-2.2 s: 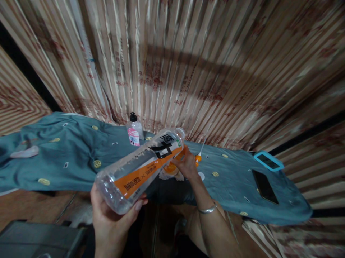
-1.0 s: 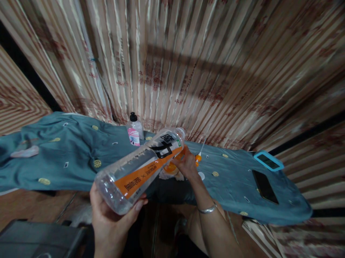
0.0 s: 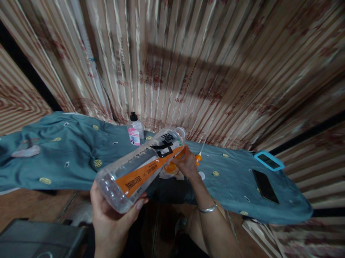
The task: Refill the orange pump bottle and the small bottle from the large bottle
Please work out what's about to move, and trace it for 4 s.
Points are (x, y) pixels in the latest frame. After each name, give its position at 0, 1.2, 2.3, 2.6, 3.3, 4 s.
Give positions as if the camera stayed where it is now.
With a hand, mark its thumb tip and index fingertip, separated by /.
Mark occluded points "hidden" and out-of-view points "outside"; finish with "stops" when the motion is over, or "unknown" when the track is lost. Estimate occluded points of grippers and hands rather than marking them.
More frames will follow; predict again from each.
large clear bottle with orange and silver label: (142, 168) (141, 169) (144, 167) (146, 163) (148, 159) (154, 162)
orange pump bottle: (177, 159) (177, 158) (177, 159) (177, 157) (178, 151) (178, 151)
left hand: (147, 192)/(110, 171) (147, 193)/(110, 173) (144, 199)/(114, 170) (134, 193)/(125, 172) (125, 175)/(131, 168) (131, 173)/(137, 169)
right hand: (170, 156)/(176, 145) (169, 156)/(175, 145) (171, 155)/(175, 144) (170, 154)/(176, 143) (170, 153)/(177, 144) (171, 154)/(184, 137)

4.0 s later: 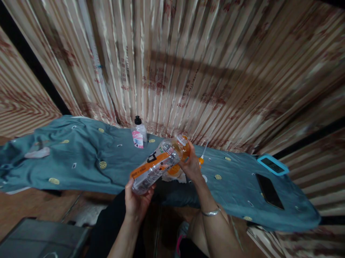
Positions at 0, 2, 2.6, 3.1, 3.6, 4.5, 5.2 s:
large clear bottle with orange and silver label: (157, 164) (142, 157) (141, 156) (142, 155) (146, 157) (214, 188) (211, 162)
left hand: (136, 175)/(141, 171) (148, 179)/(147, 179) (139, 183)/(134, 175) (138, 172)/(134, 161) (132, 168)/(134, 162) unknown
right hand: (174, 157)/(186, 140) (133, 171)/(150, 145) (145, 177)/(154, 160) (134, 170)/(145, 154) (138, 160)/(143, 158) (208, 196)/(204, 187) (209, 177)/(218, 158)

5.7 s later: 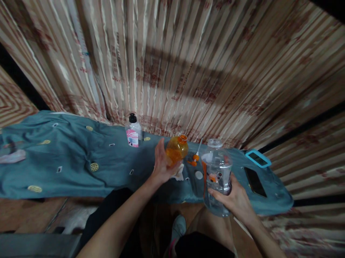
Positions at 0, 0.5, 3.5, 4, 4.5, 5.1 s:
large clear bottle with orange and silver label: (217, 178) (200, 188) hidden (221, 168) (225, 171) (228, 171)
left hand: (182, 162)/(166, 141) (214, 220)/(203, 179) (174, 159)/(168, 140) (178, 160)/(171, 140) stops
right hand: (209, 186)/(217, 172) (192, 207)/(204, 185) unknown

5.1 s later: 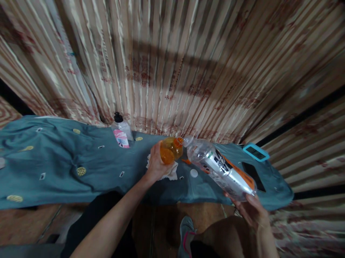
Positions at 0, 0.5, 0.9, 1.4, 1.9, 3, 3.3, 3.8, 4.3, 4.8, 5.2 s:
large clear bottle with orange and silver label: (222, 168) (224, 168) (225, 170) (226, 169) (227, 169) (230, 171) (231, 172) stops
right hand: (244, 192)/(237, 175) (244, 189)/(239, 172) (246, 190)/(244, 171) (246, 190)/(245, 172) (247, 192)/(245, 174) (252, 194)/(250, 177) (253, 194)/(252, 177) (255, 195)/(254, 177) (254, 194)/(250, 178) (255, 194)/(252, 182) (255, 194)/(253, 180)

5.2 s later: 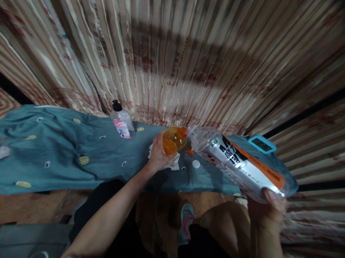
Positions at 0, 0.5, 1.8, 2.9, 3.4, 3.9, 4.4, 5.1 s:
large clear bottle with orange and silver label: (237, 164) (237, 164) (226, 158) (230, 161) (236, 164) (237, 164) stops
right hand: (261, 187)/(259, 172) (261, 187)/(258, 170) (251, 174)/(240, 164) (256, 181)/(249, 166) (260, 183)/(255, 166) (261, 184)/(255, 170) (262, 185)/(258, 170) (263, 183)/(259, 168)

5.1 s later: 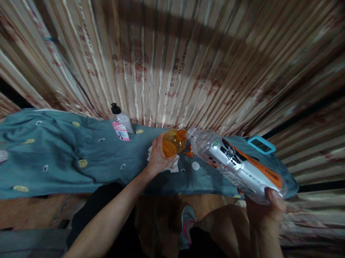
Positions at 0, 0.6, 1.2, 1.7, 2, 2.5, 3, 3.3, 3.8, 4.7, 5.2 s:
right hand: (261, 184)/(258, 170) (262, 185)/(260, 166) (262, 186)/(264, 166) (265, 186)/(266, 165) (263, 186)/(262, 166) (265, 186)/(262, 165) (264, 186)/(260, 167) (263, 186)/(258, 168) (264, 186)/(263, 164) (263, 186)/(261, 167) (264, 187)/(261, 168)

